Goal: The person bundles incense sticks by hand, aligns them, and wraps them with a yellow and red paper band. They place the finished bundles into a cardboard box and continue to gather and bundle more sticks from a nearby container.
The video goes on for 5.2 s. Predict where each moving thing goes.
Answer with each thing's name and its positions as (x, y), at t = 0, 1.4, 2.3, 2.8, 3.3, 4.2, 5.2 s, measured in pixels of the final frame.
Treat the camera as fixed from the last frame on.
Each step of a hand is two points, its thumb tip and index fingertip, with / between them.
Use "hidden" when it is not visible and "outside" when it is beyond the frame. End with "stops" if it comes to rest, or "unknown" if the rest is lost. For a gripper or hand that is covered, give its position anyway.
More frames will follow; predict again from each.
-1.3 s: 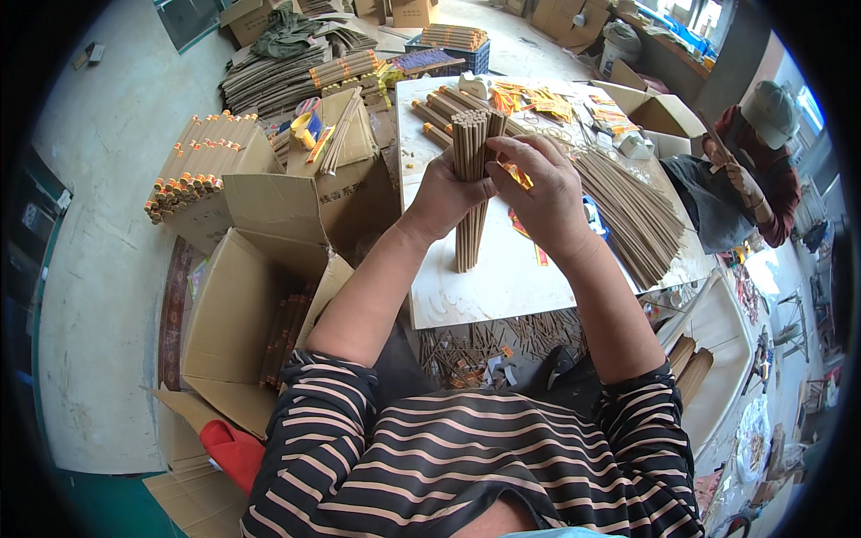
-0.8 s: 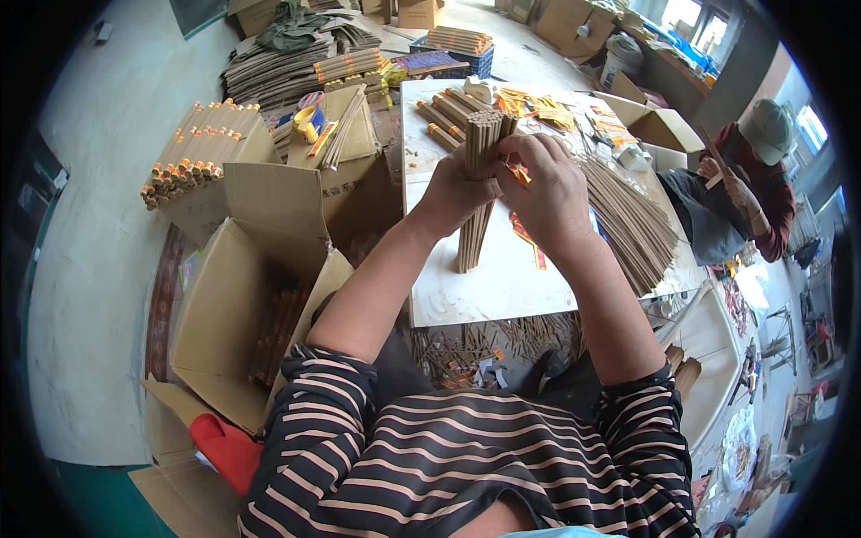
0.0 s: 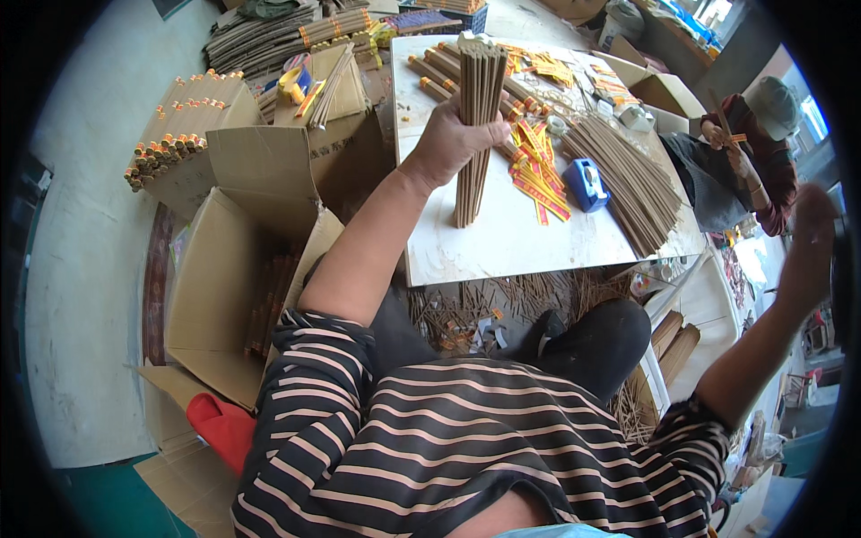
bundle of brown incense sticks: (476, 134) (309, 144) (332, 144) (345, 141) (359, 136) (393, 148) (390, 154)
left hand: (505, 127)/(504, 105) (279, 114)/(281, 125) (315, 113)/(310, 117) (362, 117)/(354, 120) (391, 122)/(384, 124) (415, 136)/(406, 133) (404, 138)/(403, 135)

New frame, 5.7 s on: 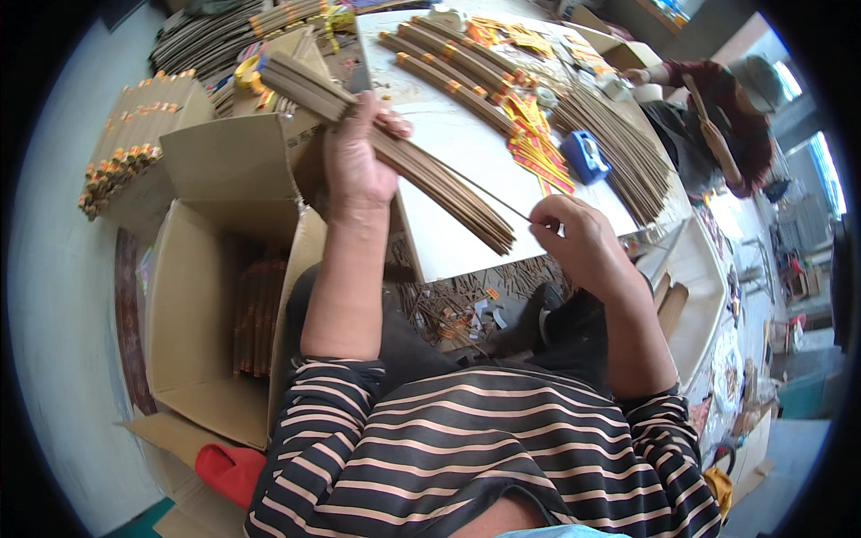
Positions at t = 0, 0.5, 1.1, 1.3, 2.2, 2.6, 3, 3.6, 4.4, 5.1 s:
bundle of brown incense sticks: (386, 145) (396, 148) (433, 182) (428, 182) (447, 209) (449, 207) (429, 200) (439, 207) (423, 193) (418, 188)
single brown incense stick: (460, 176) (676, 298) hidden hidden hidden hidden hidden hidden hidden hidden
left hand: (364, 97)/(367, 109) (360, 94)/(357, 111) (418, 122)/(423, 129) (425, 126)/(426, 132) (422, 182)/(454, 153) (416, 170)/(447, 144) (446, 173)/(438, 163) (438, 169)/(437, 146) (429, 162)/(409, 135) (416, 153)/(406, 138)
right hand: (540, 229)/(543, 221) (697, 351)/(698, 350) (480, 243)/(452, 250) (458, 271)/(452, 264) (491, 253)/(452, 265) (495, 254)/(453, 261) (465, 285)/(473, 261) (473, 261)/(458, 252) (465, 239)/(473, 233) (465, 232)/(473, 227)

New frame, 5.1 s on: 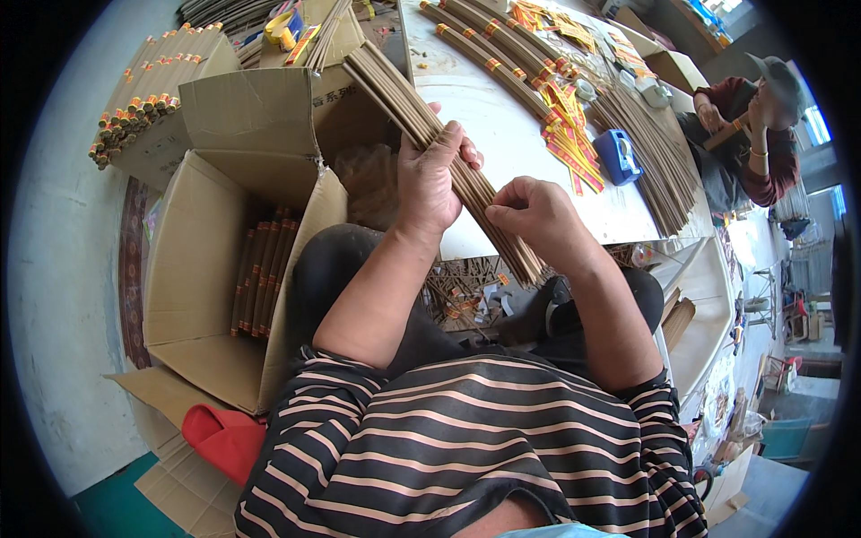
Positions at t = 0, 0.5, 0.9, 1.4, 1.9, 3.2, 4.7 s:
bundle of brown incense sticks: (451, 163) (451, 167) (461, 170) (472, 179) (485, 183) (487, 184) (475, 191)
left hand: (455, 126)/(445, 109) (438, 118)/(434, 109) (455, 128)/(456, 111) (475, 139)/(478, 122) (475, 167)/(505, 141) (479, 150)/(497, 137) (476, 142)/(472, 135)
right hand: (494, 215)/(501, 211) (699, 341)/(699, 336) (690, 375)/(694, 364) (484, 253)/(470, 245) (522, 225)/(488, 220) (527, 222)/(487, 213) (619, 232)/(619, 220)

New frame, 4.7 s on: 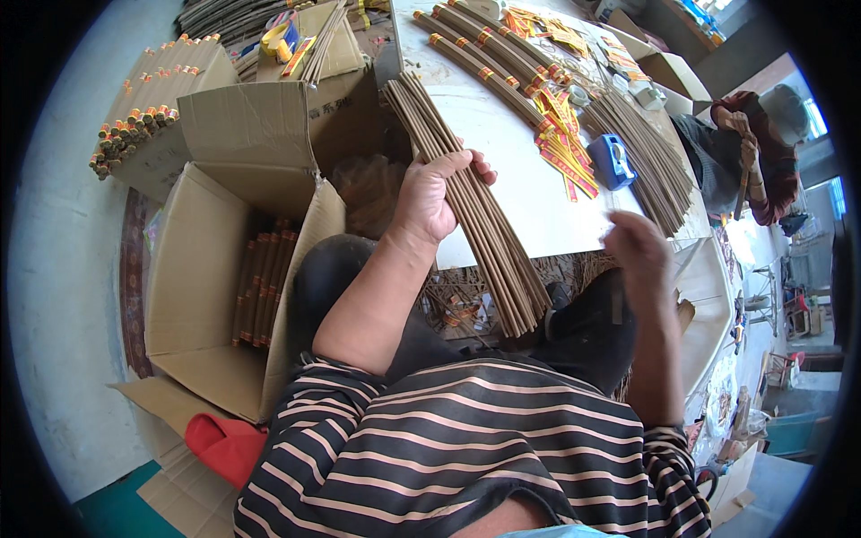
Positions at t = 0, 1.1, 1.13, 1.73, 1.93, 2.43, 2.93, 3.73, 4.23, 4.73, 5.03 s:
single brown incense stick: hidden hidden hidden hidden hidden hidden hidden hidden hidden (480, 165) (624, 178)
left hand: (468, 153)/(463, 146) (466, 150)/(460, 146) (469, 154)/(460, 147) (462, 170)/(490, 143) (468, 166)/(485, 141) (458, 171)/(484, 141) (459, 175)/(482, 145) (466, 182)/(483, 147) (464, 177)/(472, 142) (461, 161)/(464, 141) (454, 151)/(452, 136)
right hand: (612, 237)/(612, 225) (464, 270)/(466, 261) (465, 271)/(471, 260) (509, 239)/(465, 252) (510, 238)/(466, 250) (505, 235)/(476, 240) (502, 233)/(482, 237) (491, 226)/(497, 220) (484, 212)/(491, 211) (497, 195)/(491, 203) (631, 193)/(618, 189)

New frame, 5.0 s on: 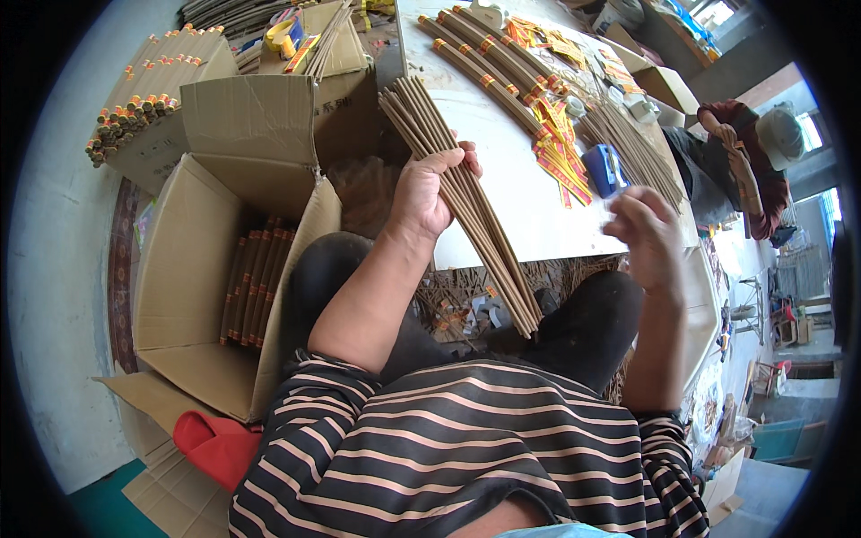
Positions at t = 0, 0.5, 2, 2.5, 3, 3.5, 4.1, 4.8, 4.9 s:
bundle of brown incense sticks: (461, 199) (467, 203) (478, 209) (464, 201) (455, 197) (461, 210) (454, 201) (549, 153) (547, 151)
left hand: (457, 154)/(454, 139) (467, 158)/(465, 142) (472, 157)/(477, 147) (462, 140)/(461, 150) (458, 136)/(453, 151) (444, 124)/(447, 142) (466, 135)/(455, 148) (589, 166)/(570, 148) (586, 160)/(569, 147)
right hand: (626, 200)/(614, 196) (659, 407)/(657, 404) (493, 236)/(471, 237) (463, 252)/(467, 250) (458, 255)/(467, 249) (467, 267)/(470, 266) (457, 269)/(467, 265) (499, 176)/(506, 157) (497, 175)/(501, 158)

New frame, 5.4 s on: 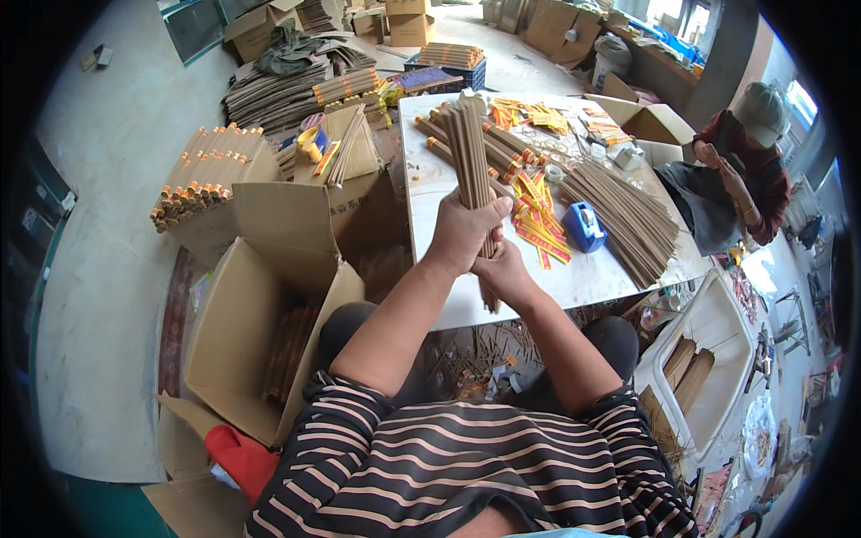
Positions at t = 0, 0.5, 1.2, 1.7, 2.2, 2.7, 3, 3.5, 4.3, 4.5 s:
bundle of brown incense sticks: (478, 202) (475, 279) (483, 304) (487, 291) (485, 259) (470, 245) (459, 243) (456, 248) stops
left hand: (510, 204)/(499, 207) (481, 210)/(473, 234) (476, 217)/(474, 248) (480, 211)/(475, 239) (491, 208)/(486, 225) (473, 196)/(469, 216) (463, 203)/(459, 221) (457, 203)/(450, 222) (457, 211)/(449, 220) (453, 211)/(445, 217)
right hand: (462, 257)/(467, 256) (470, 335)/(481, 326) (482, 361)/(487, 357) (486, 350)/(489, 343) (497, 318)/(502, 314) (477, 302)/(481, 303) (467, 300)/(474, 295) (462, 299)/(469, 298) (465, 302)/(472, 296) (458, 309)/(467, 303)

